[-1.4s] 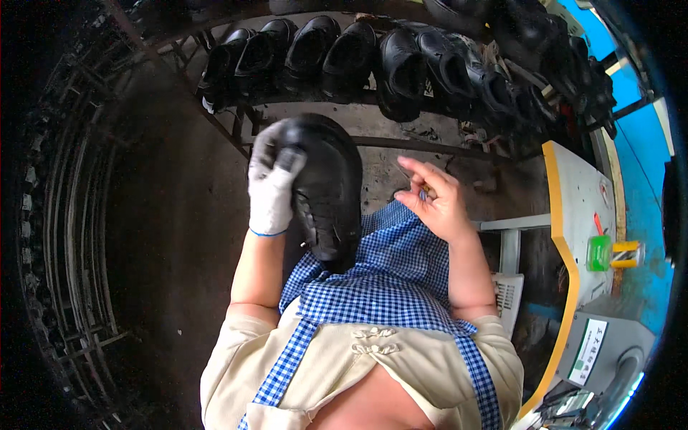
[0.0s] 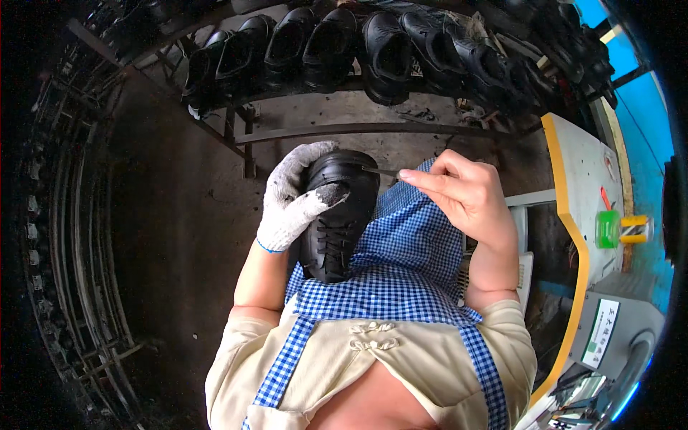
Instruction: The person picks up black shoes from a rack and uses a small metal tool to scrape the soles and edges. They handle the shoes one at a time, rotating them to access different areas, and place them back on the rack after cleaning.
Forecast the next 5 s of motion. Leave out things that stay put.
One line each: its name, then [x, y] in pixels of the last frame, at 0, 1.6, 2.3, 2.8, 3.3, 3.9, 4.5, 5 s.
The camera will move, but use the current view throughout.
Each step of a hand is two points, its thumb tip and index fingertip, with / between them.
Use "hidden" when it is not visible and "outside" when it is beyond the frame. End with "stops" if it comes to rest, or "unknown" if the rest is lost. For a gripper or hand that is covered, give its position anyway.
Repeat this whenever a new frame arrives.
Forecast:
black lace-up shoe: [338, 213] outside hidden hidden hidden hidden hidden hidden
black lace-up shoe: hidden [273, 102] [342, 162] [343, 168] [304, 151] [287, 155] [300, 169] [322, 161]
small metal scraper with yellow handle: [389, 173] [424, 80] [388, 164] [409, 165] [355, 149] [344, 147] [346, 97] [375, 174]
left hand: [339, 192]/[329, 149] [255, 180]/[237, 150] [344, 191]/[347, 157] [300, 164]/[341, 151] [324, 179]/[314, 150] [322, 176]/[307, 149] [337, 186]/[319, 158] [338, 185]/[337, 160]
right hand: [422, 187]/[406, 171] [362, 90]/[398, 36] [388, 176]/[383, 146] [382, 157]/[389, 150] [379, 184]/[366, 159] [367, 188]/[354, 156] [361, 145]/[355, 111] [376, 147]/[378, 142]

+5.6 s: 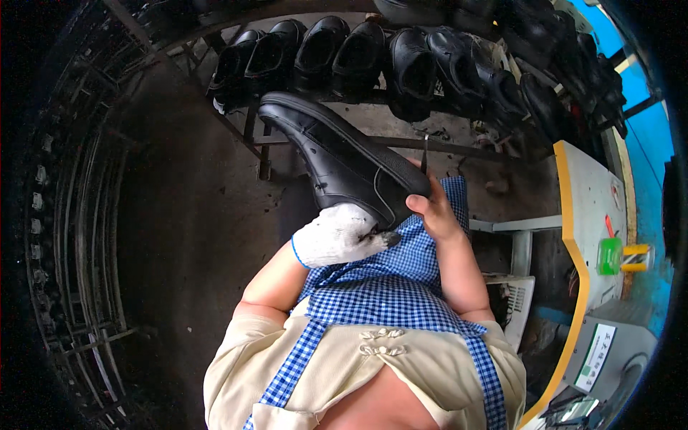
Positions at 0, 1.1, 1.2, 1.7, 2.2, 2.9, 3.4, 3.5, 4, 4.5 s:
black lace-up shoe: [346, 159] [356, 146] [357, 145] [363, 136] [369, 154] [374, 141] [371, 156] [373, 156] [380, 142] [378, 151]
small metal scraper with yellow handle: [425, 159] [386, 180] [377, 184] [369, 184] [397, 204] [378, 196] [394, 212] [397, 211] [379, 197] [396, 210]
left hand: [386, 241]/[386, 223] [349, 174]/[348, 150] [352, 179]/[347, 153] [355, 191]/[348, 163] [359, 184]/[357, 158] [362, 202]/[357, 171] [361, 189]/[359, 161] [363, 189]/[360, 162] [363, 204]/[360, 171] [364, 201]/[360, 170]
right hand: [406, 200]/[403, 162] [386, 172]/[387, 154] [385, 172]/[385, 158] [389, 179]/[398, 170] [398, 190]/[409, 183] [399, 184]/[406, 180] [396, 196]/[405, 190] stops

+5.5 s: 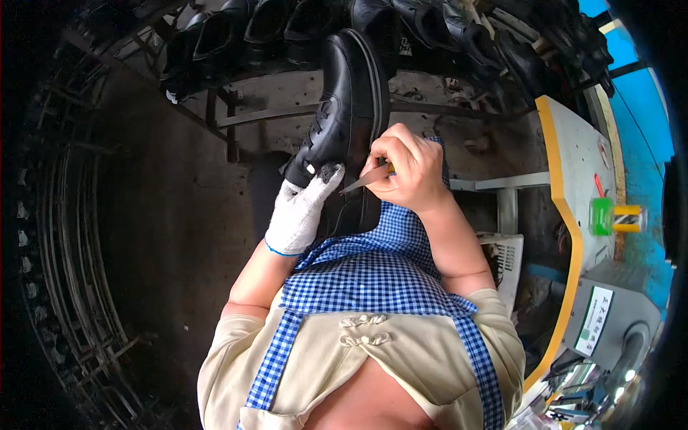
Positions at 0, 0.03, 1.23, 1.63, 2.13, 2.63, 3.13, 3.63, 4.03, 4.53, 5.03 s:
black lace-up shoe: [346, 129] [347, 129] [343, 132] [361, 134] [321, 202] [325, 202] [323, 205] [311, 195] [303, 139] [315, 117] outside
small metal scraper with yellow handle: [370, 177] [370, 178] [441, 137] [481, 119] [428, 133] [356, 155] [367, 160] [402, 154] [397, 140] [368, 45] outside
left hand: [335, 171]/[335, 145] [335, 170]/[335, 143] [327, 183]/[335, 160] [321, 239]/[328, 196] [320, 183]/[312, 131] [327, 187]/[318, 136] [324, 188]/[316, 137] [298, 167]/[288, 121] [225, 108]/[227, 96] [198, 112]/[206, 91] unknown
right hand: [372, 161]/[381, 154] [373, 160]/[382, 154] [391, 148]/[408, 95] [424, 126]/[431, 98] [377, 166]/[373, 124] [397, 175]/[371, 156] [413, 175]/[388, 161] [397, 174]/[389, 137] [367, 201]/[376, 141] [407, 169]/[390, 126] outside

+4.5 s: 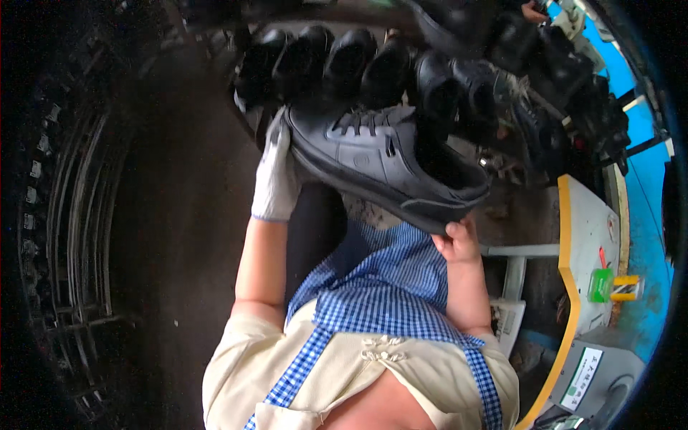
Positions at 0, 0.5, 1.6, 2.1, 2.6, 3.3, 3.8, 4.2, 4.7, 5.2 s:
black lace-up shoe: [385, 163] outside hidden hidden hidden hidden hidden hidden hidden hidden
black lace-up shoe: hidden outside [367, 181] [377, 188] [386, 162] [351, 211] [369, 241] [376, 249] [337, 193] [358, 160]
small metal scraper with yellow handle: [443, 115] [428, 5] [421, 187] [478, 154] [441, 174] [445, 204] [400, 241] [400, 255] [416, 222] hidden
left hand: [283, 125]/[289, 107] outside [373, 211]/[378, 177] [380, 217]/[384, 189] [374, 258]/[386, 232] [358, 201]/[343, 149] [382, 235]/[380, 188] [394, 248]/[397, 205] [302, 149]/[306, 128] [270, 136]/[270, 118]
right hand: [448, 224]/[440, 185] [365, 22]/outside [406, 203]/[408, 168] [444, 164]/[434, 160] [423, 210]/[418, 181] [421, 203]/[416, 195] [423, 223]/[421, 217] [427, 237]/[430, 229] [397, 241]/[405, 203] [421, 220]/[415, 186]

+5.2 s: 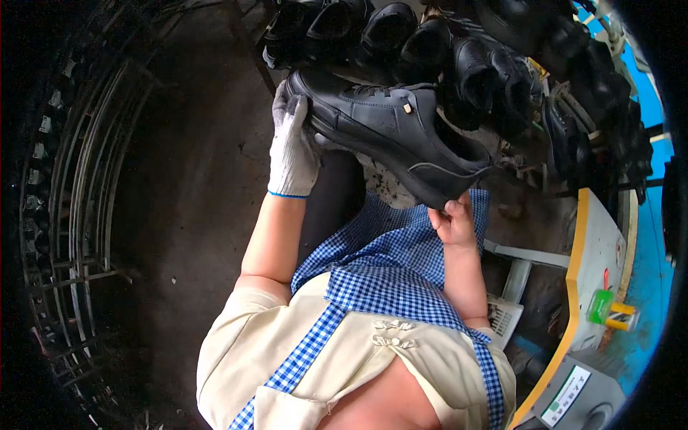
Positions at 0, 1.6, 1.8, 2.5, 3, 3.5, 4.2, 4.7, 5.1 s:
black lace-up shoe: [389, 134] hidden hidden hidden hidden hidden hidden outside outside
black lace-up shoe: hidden [327, 127] [329, 140] [343, 147] [327, 94] [370, 126] [385, 159] [342, 139] outside
small metal scraper with yellow handle: hidden [402, 125] [380, 136] [431, 143] [429, 157] hidden hidden hidden hidden
left hand: [298, 98]/[298, 79] [316, 147]/[321, 119] [341, 164]/[345, 130] [363, 175]/[366, 142] [326, 125]/[320, 93] [364, 211]/[386, 185] [368, 149]/[340, 90] [302, 122]/[253, 79] [255, 50]/[229, 14]
right hand: [444, 206]/[441, 169] [354, 149]/[361, 101] [370, 154]/[367, 108] [394, 136]/[399, 136] [389, 186]/[392, 166] [434, 174]/[409, 166] [406, 197]/[390, 178] [379, 216]/[367, 187] [297, 36]/[273, 51]

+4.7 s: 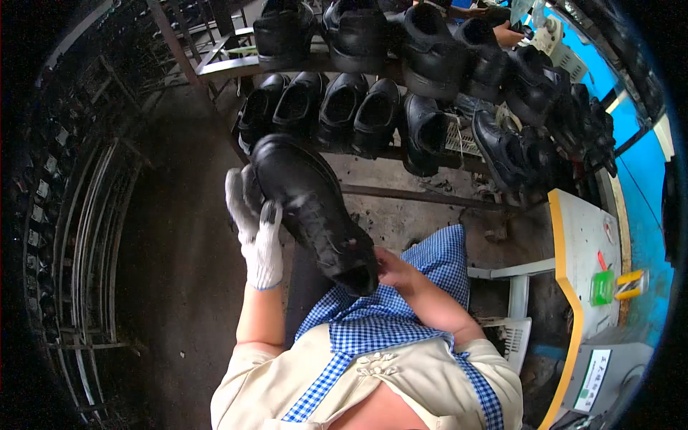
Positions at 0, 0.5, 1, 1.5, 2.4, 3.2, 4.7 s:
black lace-up shoe: [314, 213] [225, 61] [289, 30] [297, 30] [297, 30] hidden hidden
black lace-up shoe: hidden hidden hidden hidden [566, 180] [566, 180] [478, 244]
left hand: [276, 206]/[232, 172] [229, 148]/[204, 117] [206, 55]/[196, 39] [223, 62]/[178, 37] [361, 247]/[361, 226] [368, 247]/[369, 232] [427, 259]/[428, 235]
right hand: [361, 273]/[346, 249] [261, 129]/[245, 142] [395, 205]/[384, 207] [459, 221]/[447, 221] [527, 201]/[525, 199] [551, 216]/[559, 217] [453, 270]/[489, 242]

